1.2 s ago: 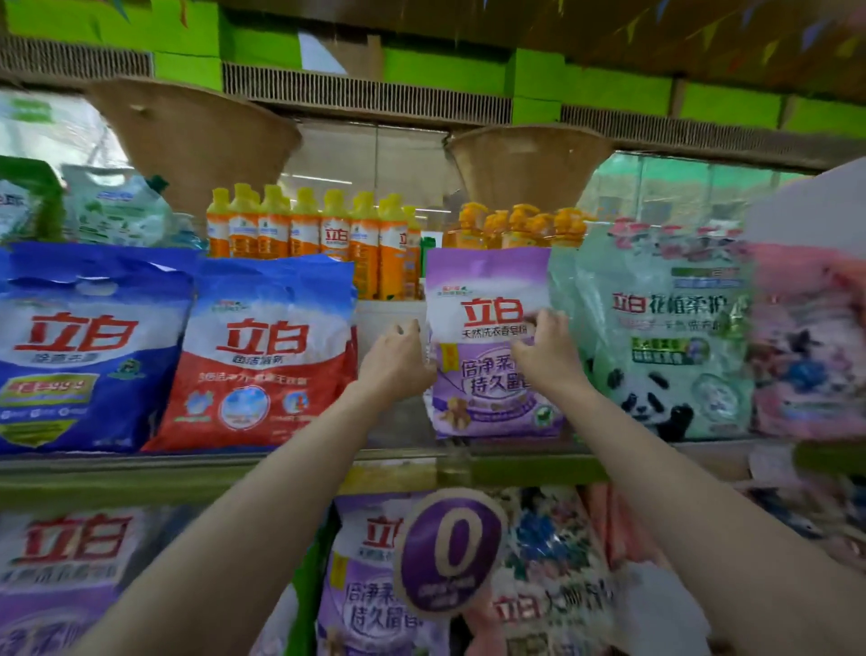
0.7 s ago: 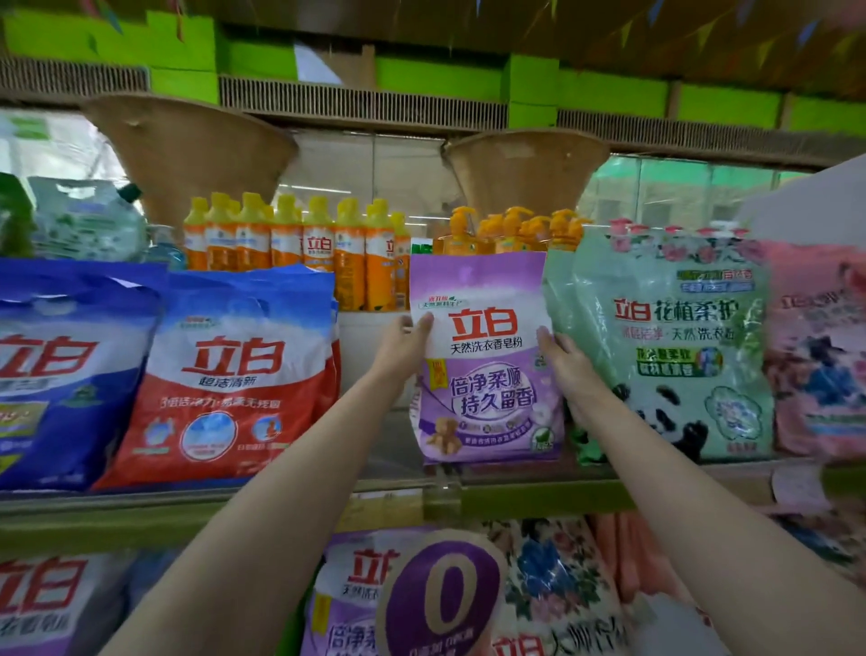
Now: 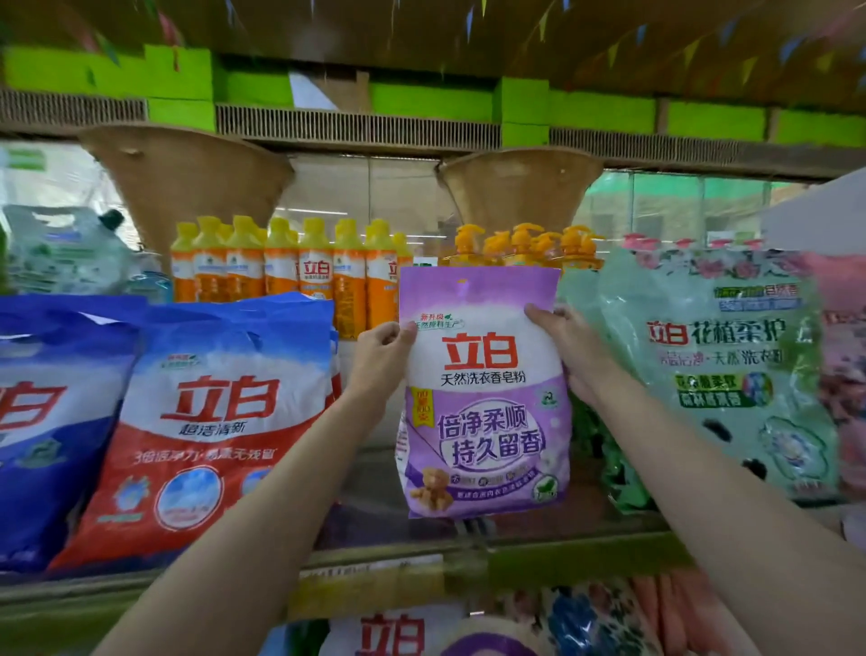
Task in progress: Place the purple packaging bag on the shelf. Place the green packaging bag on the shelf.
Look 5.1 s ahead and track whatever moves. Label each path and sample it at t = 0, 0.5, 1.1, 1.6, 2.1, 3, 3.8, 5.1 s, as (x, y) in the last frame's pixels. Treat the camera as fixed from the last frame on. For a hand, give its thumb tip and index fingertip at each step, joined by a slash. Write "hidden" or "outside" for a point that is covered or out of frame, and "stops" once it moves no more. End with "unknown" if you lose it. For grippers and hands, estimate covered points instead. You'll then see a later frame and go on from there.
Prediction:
purple detergent bag: (482, 391) (478, 395) (494, 398) (502, 393) (517, 388) (443, 393) (425, 401) (425, 401)
left hand: (413, 318)/(421, 340) (395, 371)/(397, 379) (473, 443)/(448, 446) (460, 381)/(451, 375) (511, 356)/(460, 356) (416, 351)/(426, 355) (498, 385)/(502, 357) (658, 363)/(663, 383)
right hand: (515, 311)/(525, 318) (480, 279)/(482, 257) (442, 283)/(448, 278) (540, 358)/(553, 363) (553, 356)/(541, 358) (468, 360)/(452, 371) (577, 370)/(576, 383) (784, 372)/(773, 372)

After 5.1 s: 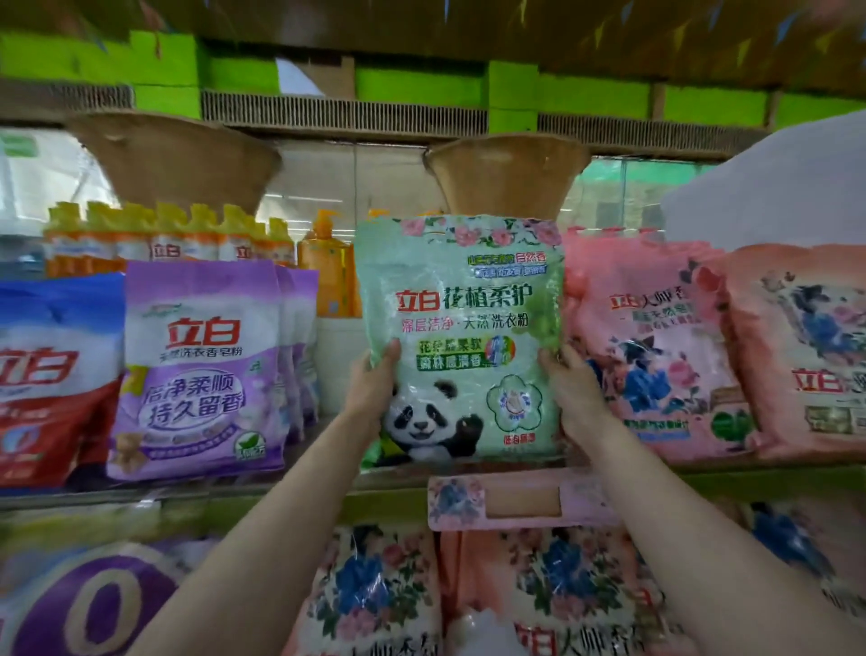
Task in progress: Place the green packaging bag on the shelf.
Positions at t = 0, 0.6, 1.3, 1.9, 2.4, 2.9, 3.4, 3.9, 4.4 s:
green panda detergent bag: (463, 342) (458, 356) (475, 359) (500, 354) (481, 357) (429, 361) (434, 364) (461, 367) (466, 370)
left hand: (402, 339)/(412, 358) (421, 327)/(412, 342) (404, 300)/(412, 316) (410, 354)/(407, 341) (402, 300)/(366, 303) (355, 322)/(344, 332) (347, 324)/(340, 344) (398, 317)/(395, 336) (402, 313)/(408, 342)
right hand: (535, 350)/(525, 350) (509, 347)/(507, 355) (540, 326)/(531, 332) (563, 322)/(546, 328) (531, 329)/(520, 333) (500, 316)/(489, 320) (517, 358)/(521, 358) (509, 330)/(503, 338) (511, 329)/(509, 343)

